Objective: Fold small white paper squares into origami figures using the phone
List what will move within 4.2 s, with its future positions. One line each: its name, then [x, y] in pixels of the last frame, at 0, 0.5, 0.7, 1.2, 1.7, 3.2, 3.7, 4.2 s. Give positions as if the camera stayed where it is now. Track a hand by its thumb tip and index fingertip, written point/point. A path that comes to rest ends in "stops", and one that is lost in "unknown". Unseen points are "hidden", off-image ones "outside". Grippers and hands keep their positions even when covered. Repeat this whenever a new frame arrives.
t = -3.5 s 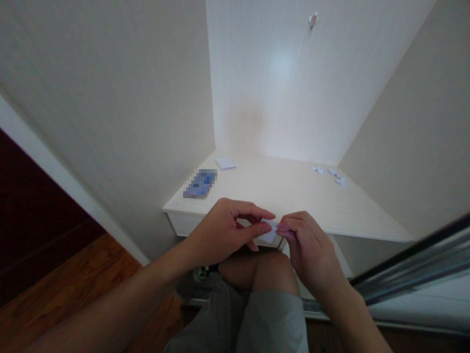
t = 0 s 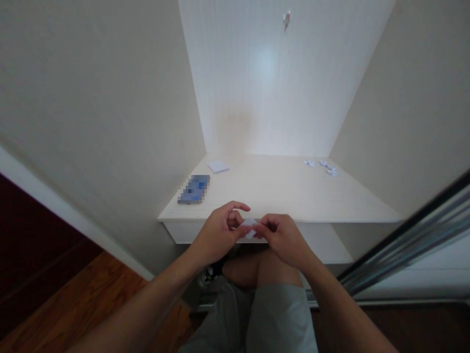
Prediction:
folded white origami paper: [250, 228] [251, 223] [252, 220] [254, 219] [259, 207] [270, 187] [269, 183] [267, 184]
left hand: [255, 229]/[251, 214] [253, 223]/[255, 219] [254, 223]/[254, 216] [251, 227]/[256, 217] [255, 213]/[265, 205] [274, 189]/[269, 187] stops
right hand: [254, 227]/[255, 235] [256, 222]/[254, 219] [257, 222]/[255, 217] [257, 224]/[256, 217] [260, 211]/[260, 205] [273, 187]/[273, 191] [268, 185]/[270, 187] [273, 190]/[270, 187]

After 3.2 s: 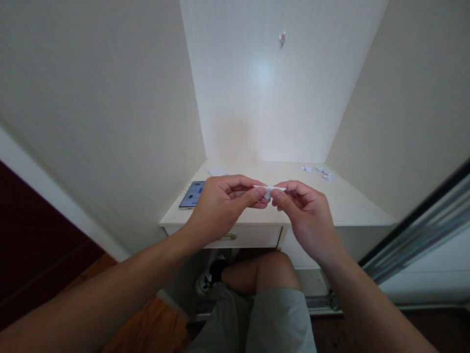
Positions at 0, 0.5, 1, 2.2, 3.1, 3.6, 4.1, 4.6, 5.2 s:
folded white origami paper: [269, 191] [268, 187] [267, 188] [263, 196] [244, 195] [260, 198] [260, 193] [255, 191] [256, 183]
left hand: [272, 193]/[268, 191] [274, 190]/[269, 188] [271, 190]/[268, 190] [260, 198]/[264, 201] [249, 198]/[253, 200] [256, 197]/[257, 196] [250, 193]/[253, 195] [251, 190]/[252, 195] [257, 179]/[256, 183]
right hand: [272, 191]/[271, 194] [268, 189]/[269, 191] [271, 193]/[269, 191] [276, 204]/[271, 202] [257, 207]/[248, 205] [280, 203]/[271, 210] [273, 196]/[268, 203] [264, 192]/[261, 197] [262, 180]/[258, 187]

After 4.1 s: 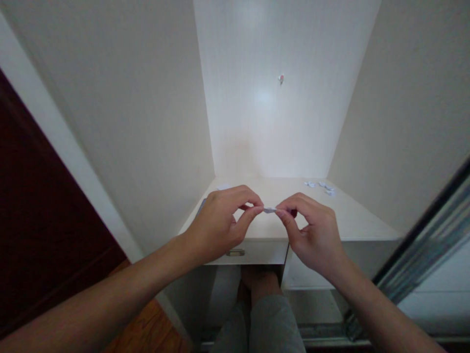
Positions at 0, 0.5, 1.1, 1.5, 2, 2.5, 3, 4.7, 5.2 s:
folded white origami paper: [269, 210] [264, 207] [265, 200] [263, 200] [264, 200] [256, 207] [263, 210] hidden [241, 305]
left hand: [262, 210]/[264, 211] [261, 207]/[261, 211] [265, 196]/[264, 200] [264, 195]/[261, 199] [263, 199]/[260, 203] [254, 206]/[250, 211] [261, 211]/[262, 216] [211, 203]/[206, 199] unknown
right hand: [280, 212]/[277, 218] [272, 209]/[269, 213] [269, 198]/[266, 204] [264, 202]/[263, 206] [264, 199]/[263, 205] [257, 206]/[256, 211] [266, 213]/[267, 220] unknown

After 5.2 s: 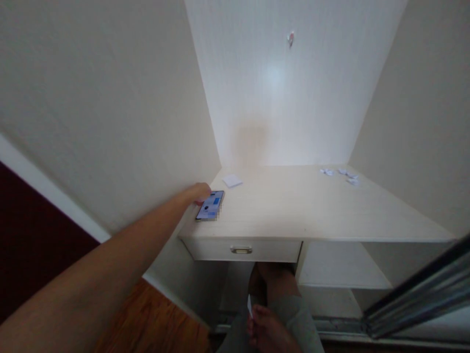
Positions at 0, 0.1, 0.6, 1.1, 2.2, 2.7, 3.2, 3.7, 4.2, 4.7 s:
folded white origami paper: [250, 306] [252, 305] [252, 303] [251, 305] [252, 304] [255, 234] [257, 177] [263, 177] stops

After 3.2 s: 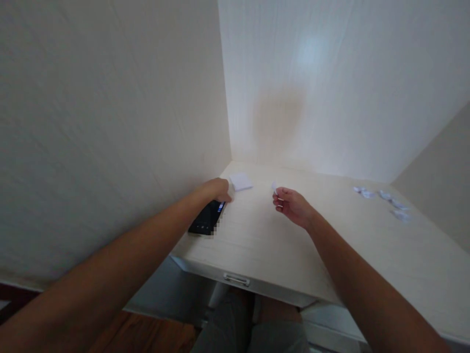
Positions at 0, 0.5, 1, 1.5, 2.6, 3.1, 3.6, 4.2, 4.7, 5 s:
right hand: [278, 189]/[271, 187] [282, 189]/[283, 198] [282, 193]/[282, 200] [283, 193]/[283, 201] [281, 189]/[282, 187] [282, 187]/[281, 185] [285, 188]/[282, 184] [282, 191]/[281, 189] [281, 192]/[284, 189] [281, 193]/[284, 191]

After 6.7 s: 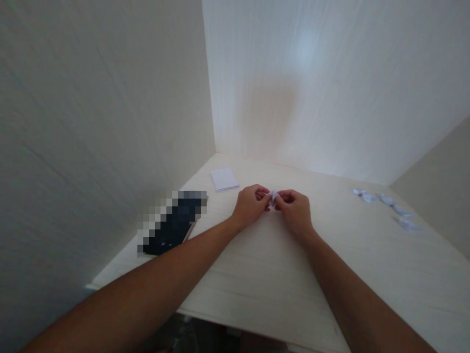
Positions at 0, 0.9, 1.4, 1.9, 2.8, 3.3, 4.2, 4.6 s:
folded white origami paper: [273, 198] [272, 199] [273, 197] [272, 201] [282, 202] [285, 189] [277, 194] [276, 194]
left hand: [272, 196]/[271, 195] [268, 199]/[272, 197] [270, 198]/[273, 195] [272, 197]/[272, 198] [278, 209]/[279, 206] [286, 193]/[280, 188] [285, 200]/[277, 190] [283, 201]/[276, 194]
right hand: [275, 198]/[275, 196] [276, 200]/[273, 197] [274, 194]/[271, 197] [275, 197]/[272, 201] [282, 201]/[283, 204] [291, 188]/[290, 190] [279, 197]/[280, 192] [277, 193]/[278, 193]

